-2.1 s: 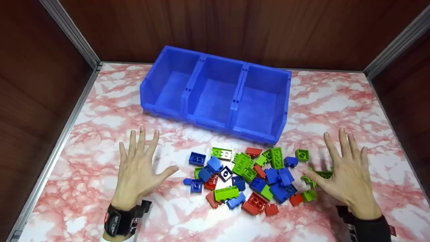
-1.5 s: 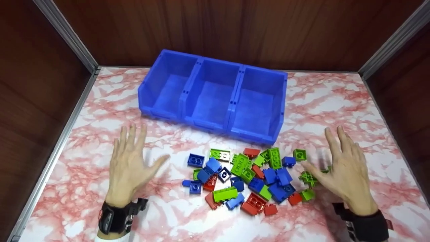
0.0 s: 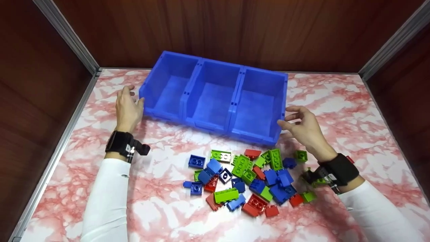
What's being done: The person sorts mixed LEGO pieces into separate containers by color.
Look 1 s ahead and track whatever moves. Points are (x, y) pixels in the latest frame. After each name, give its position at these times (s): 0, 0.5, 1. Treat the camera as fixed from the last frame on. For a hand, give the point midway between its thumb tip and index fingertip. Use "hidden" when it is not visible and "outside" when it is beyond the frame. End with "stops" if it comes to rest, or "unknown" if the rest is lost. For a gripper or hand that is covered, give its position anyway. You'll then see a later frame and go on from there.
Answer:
left hand: (142, 91) (145, 91) (148, 98)
right hand: (285, 114) (286, 112) (292, 109)

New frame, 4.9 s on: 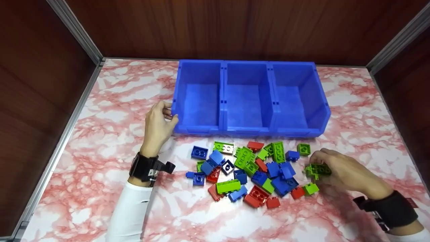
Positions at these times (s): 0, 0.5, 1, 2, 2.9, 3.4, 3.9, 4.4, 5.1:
long green LEGO chassis: (321, 171) (318, 146) (303, 109) (293, 105) (291, 112) stops
right hand: (316, 171) (314, 143) (302, 109) (290, 99) (290, 98) (301, 108) (303, 146) (299, 155) (304, 155)

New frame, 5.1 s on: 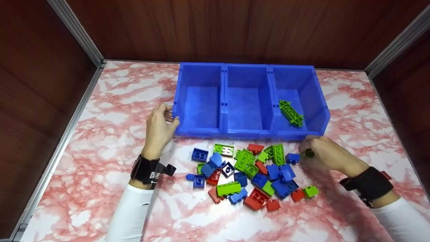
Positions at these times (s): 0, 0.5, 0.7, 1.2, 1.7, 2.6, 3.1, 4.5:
square green LEGO brick: (308, 153) (313, 136) (309, 125) (292, 107) hidden hidden (283, 118) (283, 118)
right hand: (304, 157) (307, 139) (303, 129) (288, 113) (284, 116) (284, 116) (293, 119) (281, 149)

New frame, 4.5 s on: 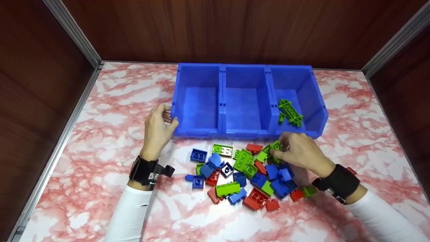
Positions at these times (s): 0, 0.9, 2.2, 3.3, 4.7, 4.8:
rectangular green LEGO brick: (276, 152) (290, 129) (282, 120) (284, 128) stops
right hand: (280, 149) (288, 131) (284, 122) (293, 124) (309, 185) (310, 184)

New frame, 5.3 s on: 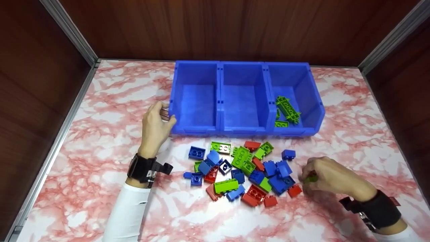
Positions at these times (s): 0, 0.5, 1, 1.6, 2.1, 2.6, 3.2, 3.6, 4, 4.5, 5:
small green LEGO brick: (311, 178) (314, 154) (300, 118) (287, 118) (283, 117) (287, 120) stops
small dark blue LEGO brick: (288, 155) (288, 155) (288, 155) (288, 155) (288, 155) (288, 155) (288, 155) (289, 152) (289, 151) (283, 142) (248, 120)
right hand: (307, 181) (309, 157) (294, 122) (284, 119) (282, 118) (286, 120) (289, 150) (287, 155) (285, 155) (278, 146) (247, 124)

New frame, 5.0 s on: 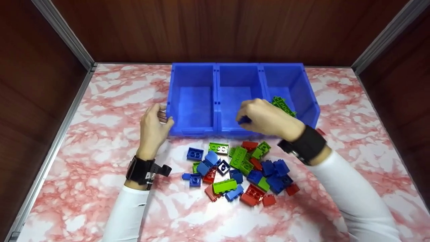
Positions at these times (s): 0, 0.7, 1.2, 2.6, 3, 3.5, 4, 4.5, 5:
small dark blue LEGO brick: (245, 120) (230, 102) hidden (231, 112) (231, 112) (231, 112) (231, 112) (231, 112) hidden
blue LEGO brick: (203, 169) (203, 169) (203, 169) (203, 169) (203, 169) (202, 170) (217, 144) (237, 116) (232, 118)
right hand: (243, 124) (233, 104) (233, 108) (216, 155) (205, 169) (205, 169) (218, 146) (236, 117) (236, 119)

